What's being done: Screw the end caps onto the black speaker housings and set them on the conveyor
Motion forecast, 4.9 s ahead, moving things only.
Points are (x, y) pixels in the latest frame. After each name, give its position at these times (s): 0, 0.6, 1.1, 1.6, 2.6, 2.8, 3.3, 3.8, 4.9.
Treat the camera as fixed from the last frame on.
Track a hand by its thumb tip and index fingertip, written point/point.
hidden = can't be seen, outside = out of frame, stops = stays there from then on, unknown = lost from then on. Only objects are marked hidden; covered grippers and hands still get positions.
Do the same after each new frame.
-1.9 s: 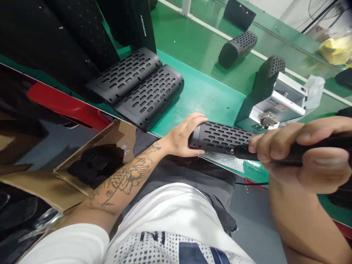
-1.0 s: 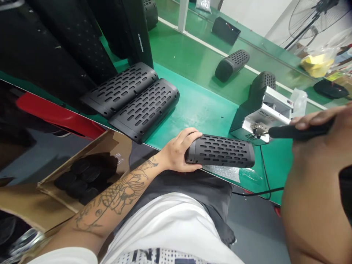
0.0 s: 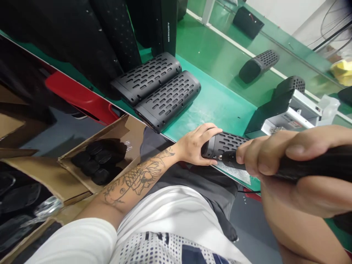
black electric screwdriver: (286, 163) (263, 164) (338, 164) outside outside outside outside outside outside
black slotted speaker housing: (230, 147) (227, 148) (234, 147) (249, 32) (245, 57) stops
black slotted speaker housing: (259, 66) (259, 66) (259, 66) (259, 66) (276, 64) (265, 90) (238, 154) stops
left hand: (217, 165)/(224, 131) (216, 165)/(225, 132) (212, 169)/(214, 125) (244, 44)/(231, 25) (294, 51)/(267, 62) (241, 104)/(259, 58) (212, 160)/(242, 141) (215, 161)/(230, 131) (214, 161)/(229, 131)
right hand: (313, 178)/(315, 152) (254, 187)/(275, 176) unknown

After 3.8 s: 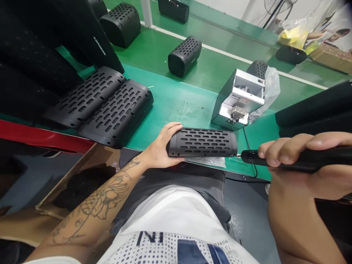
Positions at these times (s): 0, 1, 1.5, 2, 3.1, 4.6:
black electric screwdriver: (300, 158) (287, 148) (276, 98) (249, 151) (276, 104) (285, 98)
left hand: (183, 159)/(184, 127) (183, 159)/(183, 127) (184, 161)/(182, 127) (184, 161)/(182, 128) (185, 161)/(182, 127) (182, 169)/(180, 128)
right hand: outside/(310, 152) (334, 139)/(310, 126) (278, 82)/(275, 90) (274, 168)/(264, 149) (330, 75)/(302, 85) (304, 77)/(296, 86)

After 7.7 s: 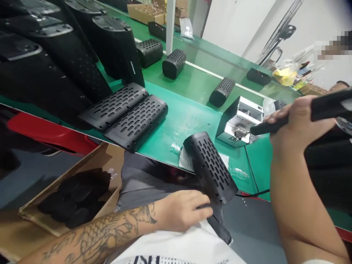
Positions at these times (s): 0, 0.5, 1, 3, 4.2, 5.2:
black electric screwdriver: (300, 116) (291, 119) (283, 163) (254, 155) (279, 124) hidden
black slotted speaker housing: (210, 167) (204, 151) stops
left hand: (202, 217)/(213, 213) (207, 169)/(212, 140) (193, 163)/(204, 138) (199, 165)/(206, 138) (200, 165)/(205, 139) (189, 167)/(192, 135)
right hand: (306, 97)/(299, 106) (278, 110)/(276, 118) (306, 166)/(284, 158) (268, 160)/(259, 151) (274, 110)/(283, 113) unknown

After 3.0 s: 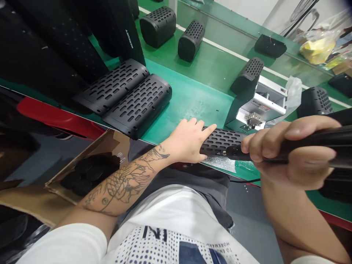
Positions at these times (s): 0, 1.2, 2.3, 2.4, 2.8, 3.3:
black electric screwdriver: (289, 149) (312, 108) hidden hidden (216, 149) (213, 148)
black slotted speaker housing: (216, 143) (216, 143) (214, 142) (214, 143) (209, 142) (205, 143)
left hand: (205, 154)/(214, 126) (206, 154)/(213, 127) (194, 156)/(199, 122) (194, 156)/(200, 123) (195, 159)/(201, 127) (196, 159)/(201, 127)
right hand: (319, 158)/(295, 143) (309, 90)/(321, 94) unknown

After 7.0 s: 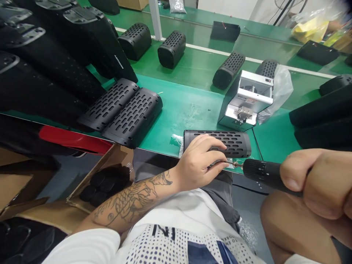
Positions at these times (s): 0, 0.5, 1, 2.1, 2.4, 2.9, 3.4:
black electric screwdriver: hidden hidden (295, 153) (294, 155) (319, 90) (299, 87) (255, 136)
black slotted speaker housing: (217, 144) (216, 144) (216, 143) (216, 146) (209, 138) stops
left hand: (229, 165)/(226, 162) (198, 156)/(203, 126) (197, 156)/(201, 130) (195, 163)/(200, 131) (190, 154)/(193, 125) (191, 156)/(183, 119) (192, 155)/(184, 119)

